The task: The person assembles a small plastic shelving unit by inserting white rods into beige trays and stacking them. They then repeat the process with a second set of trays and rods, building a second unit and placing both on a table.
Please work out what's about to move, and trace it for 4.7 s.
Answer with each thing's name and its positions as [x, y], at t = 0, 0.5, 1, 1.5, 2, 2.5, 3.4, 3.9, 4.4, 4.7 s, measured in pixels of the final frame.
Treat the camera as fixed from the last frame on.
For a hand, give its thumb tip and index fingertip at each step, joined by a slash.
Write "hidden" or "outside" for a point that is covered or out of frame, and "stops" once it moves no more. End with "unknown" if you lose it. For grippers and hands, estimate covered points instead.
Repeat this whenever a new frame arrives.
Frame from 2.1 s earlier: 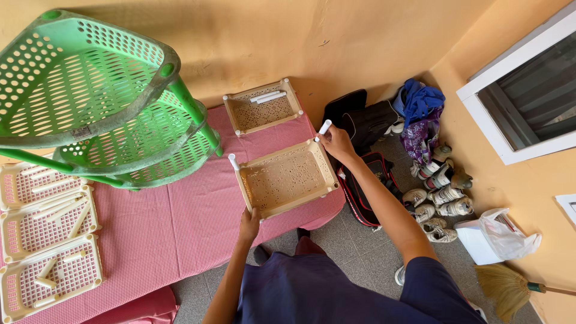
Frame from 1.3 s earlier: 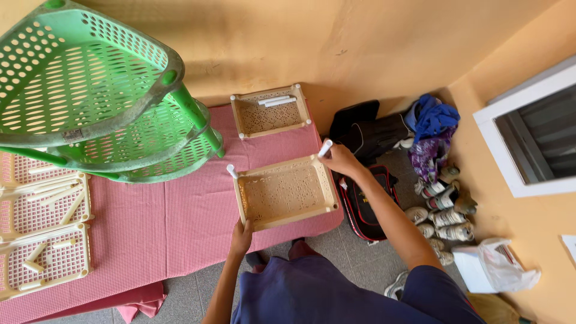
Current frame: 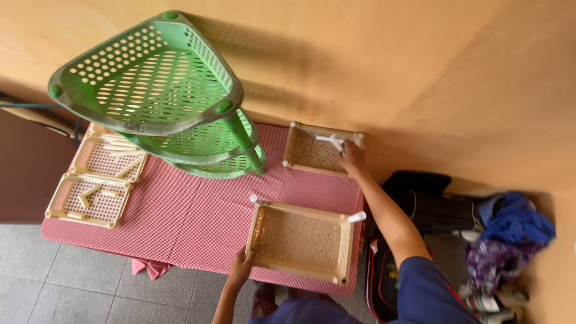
beige plastic shelf unit with white legs: [301, 241] [291, 226] [298, 222] [300, 224] [299, 228] [292, 237] [291, 241] [300, 228] [306, 220] [308, 219]
white plastic rod: [337, 144] [382, 228] [345, 293] [342, 287] [337, 287] [338, 285] [338, 285] [338, 285] [341, 276] [353, 278]
white plastic rod: [324, 138] [324, 138] [324, 138] [324, 138] [324, 138] [324, 138] [333, 137] [285, 203] [270, 244] [279, 256]
left hand: [254, 248]/[255, 245] [248, 236]/[252, 238] [257, 230]/[259, 233] [257, 231]/[260, 232] [254, 238]/[257, 242] [246, 245]/[251, 244] [245, 247]/[249, 252] [256, 232]/[259, 229] [267, 239]/[268, 230] [269, 232]/[267, 230]
right hand: [340, 154]/[344, 149] [380, 214]/[383, 211] [345, 273]/[352, 268] [341, 271]/[347, 269] [337, 277]/[341, 274] [364, 169]/[363, 160] [329, 142]/[333, 139] [291, 203]/[292, 195] [276, 240]/[281, 237] [287, 251]/[289, 246]

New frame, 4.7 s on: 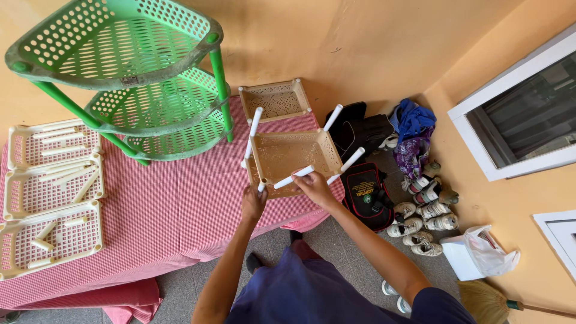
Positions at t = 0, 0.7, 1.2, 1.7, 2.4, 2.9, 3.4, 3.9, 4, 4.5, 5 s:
beige plastic shelf unit with white legs: [292, 162] [286, 182] [277, 194] [269, 201] [271, 209] [271, 214] [260, 177] [260, 212] [259, 213] [261, 199] [265, 190]
white plastic rod: [333, 118] hidden hidden hidden [324, 217] [334, 219] [328, 136] [320, 168] [320, 169] [326, 149] [329, 143]
white plastic rod: [352, 160] [365, 214] [343, 236] [321, 258] [320, 270] [328, 276] [321, 247] [314, 217] [313, 218] [310, 190] [334, 182]
white plastic rod: [293, 176] [320, 174] [326, 193] [318, 213] [318, 235] [336, 256] [309, 251] [319, 274] [318, 277] [313, 269] [315, 273]
left hand: [265, 189]/[262, 189] [276, 192]/[269, 191] [277, 201]/[269, 196] [276, 210]/[268, 207] [271, 224]/[268, 220] [271, 236]/[270, 232] [275, 185]/[264, 159] [282, 205]/[267, 192] [280, 206]/[264, 195] [272, 214]/[259, 201] [264, 240]/[258, 228]
right hand: [294, 178]/[292, 178] [324, 177]/[320, 173] [339, 200]/[325, 189] [323, 226]/[333, 217] [319, 241]/[338, 253] [329, 179]/[333, 182] [319, 196]/[326, 185] [317, 209]/[327, 202] [317, 214]/[329, 208] [324, 192]/[331, 200] [327, 148]/[334, 150]

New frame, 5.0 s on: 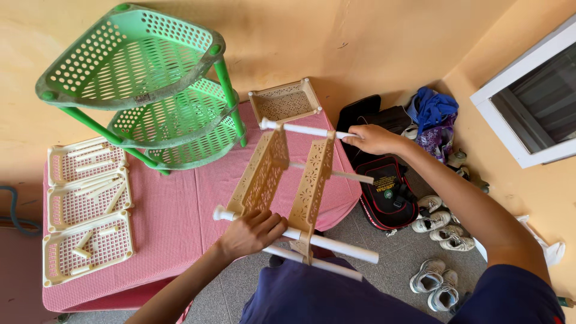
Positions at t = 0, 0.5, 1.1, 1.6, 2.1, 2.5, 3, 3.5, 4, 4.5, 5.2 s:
beige plastic shelf unit with white legs: [284, 187] [300, 141] [284, 189] [290, 197] [287, 194] [292, 180] [286, 195] [302, 192] [328, 169] [322, 147] [315, 155]
white plastic rod: [347, 136] [343, 150] [345, 175] [347, 186] [351, 224] [364, 232] [352, 260] [361, 250] [348, 224] [295, 178] [289, 185]
white plastic rod: [353, 176] [373, 90] [353, 132] [357, 136] [346, 136] [345, 166] [348, 182] [356, 166] [297, 131] [272, 110] [271, 132]
white plastic rod: [337, 268] [336, 243] [334, 208] [344, 210] [341, 160] [344, 120] [347, 146] [364, 140] [388, 97] [367, 100] [344, 114]
left hand: [285, 237]/[279, 226] [305, 160]/[294, 132] [306, 183]/[291, 173] [313, 197]/[297, 188] [295, 159]/[285, 154] [306, 174]/[293, 165] [303, 181]/[294, 174] [299, 179]/[289, 165] [271, 157]/[267, 158] [256, 145]/[253, 137] [269, 174]/[264, 171]
right hand: [344, 141]/[352, 142] [348, 154]/[355, 149] [340, 184]/[354, 178] [342, 199]/[344, 190] [343, 245]/[339, 212] [345, 173]/[352, 157] [343, 188]/[352, 186] [367, 152]/[358, 160] [416, 106]/[374, 122] [358, 136]/[352, 130] [341, 151]/[337, 144]

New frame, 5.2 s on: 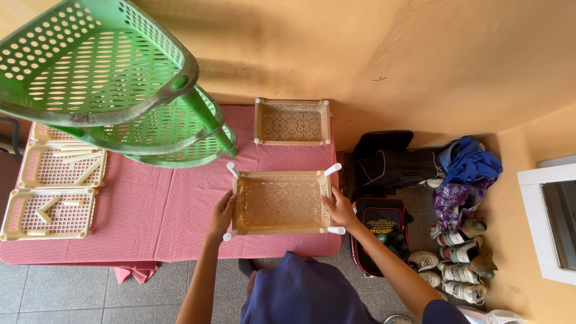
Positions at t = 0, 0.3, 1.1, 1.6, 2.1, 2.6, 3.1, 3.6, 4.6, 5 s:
beige plastic shelf unit with white legs: [282, 202] [272, 201] [272, 201] [272, 201] [272, 201] [272, 201] [272, 201] [276, 191] [299, 241] [284, 297]
beige perforated tray: [292, 122] [292, 122] [320, 109] [296, 145] [271, 170] [273, 170] [269, 170] [277, 173] [345, 248] [326, 321]
white plastic rod: [229, 236] [216, 231] [216, 231] [216, 231] [216, 231] [216, 231] [216, 231] [234, 261] outside outside
left hand: [234, 197]/[234, 189] [223, 208]/[229, 200] [192, 224]/[202, 214] [205, 175]/[217, 159] [213, 195]/[222, 186] [217, 196]/[226, 189] [216, 196]/[220, 185] [223, 196]/[233, 211] [242, 254]/[250, 228] [280, 315]/[286, 265]
right hand: [321, 199]/[322, 188] [342, 162]/[338, 163] [361, 136]/[359, 137] [356, 169]/[352, 171] [336, 186]/[335, 192] [335, 188]/[332, 191] [330, 187]/[329, 189] [339, 193]/[325, 192] [407, 256]/[387, 221] [381, 281]/[355, 239]

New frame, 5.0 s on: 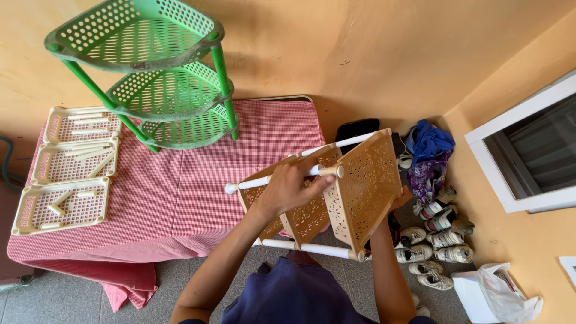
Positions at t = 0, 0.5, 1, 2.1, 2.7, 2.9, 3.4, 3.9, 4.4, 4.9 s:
beige plastic shelf unit with white legs: [324, 196] [320, 200] [324, 200] [347, 182] [338, 208] [344, 212] [352, 214] [334, 215] [313, 150] [297, 81]
beige perforated tray: [364, 191] [368, 197] [371, 199] [379, 192] [377, 231] [382, 240] [391, 247] [353, 219] [319, 137] [294, 67]
white plastic rod: [326, 251] [323, 266] [319, 270] hidden [279, 261] [282, 264] [281, 261] [279, 264] hidden hidden
left hand: [332, 178]/[325, 155] [336, 207]/[320, 198] [331, 213]/[310, 211] [305, 220]/[306, 198] [399, 159]/[376, 143] [407, 171]/[382, 162] [402, 187]/[394, 133] [340, 136]/[334, 109] [234, 110]/[238, 101] [260, 78]/[250, 72]
right hand: [395, 177]/[367, 156] [403, 183]/[374, 160] [416, 187]/[386, 165] [465, 186]/[423, 170] [473, 194]/[429, 183] [481, 191]/[436, 183] [501, 192]/[450, 187] [432, 145]/[407, 147] [393, 114]/[379, 113] [357, 75]/[346, 81]

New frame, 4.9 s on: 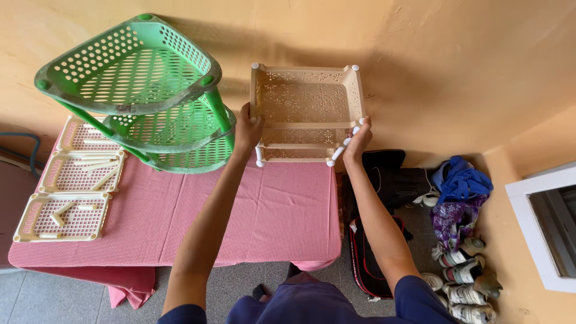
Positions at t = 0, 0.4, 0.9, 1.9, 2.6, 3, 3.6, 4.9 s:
beige plastic shelf unit with white legs: [304, 115] [301, 114] [303, 120] [296, 128] stops
beige perforated tray: [307, 96] [301, 101] [303, 111] [313, 103] stops
cream lattice tray: [61, 217] [61, 217] [61, 217] [61, 217] [61, 217] [61, 217] [69, 222] [10, 209]
short cream plastic peg: [57, 220] [57, 220] [57, 220] [57, 220] [57, 220] [57, 220] [72, 233] hidden
left hand: [262, 113]/[254, 104] [259, 109]/[256, 106] [260, 119]/[258, 112] [128, 302]/[142, 296] [55, 311]/[71, 303] outside/[3, 283] [40, 233]/[37, 226] outside
right hand: [369, 118]/[357, 123] [358, 118]/[348, 124] [357, 128]/[346, 132] [211, 240]/[211, 234] [84, 252]/[87, 246] [35, 231]/[47, 220] [66, 242]/[73, 226] [62, 212]/[62, 213]

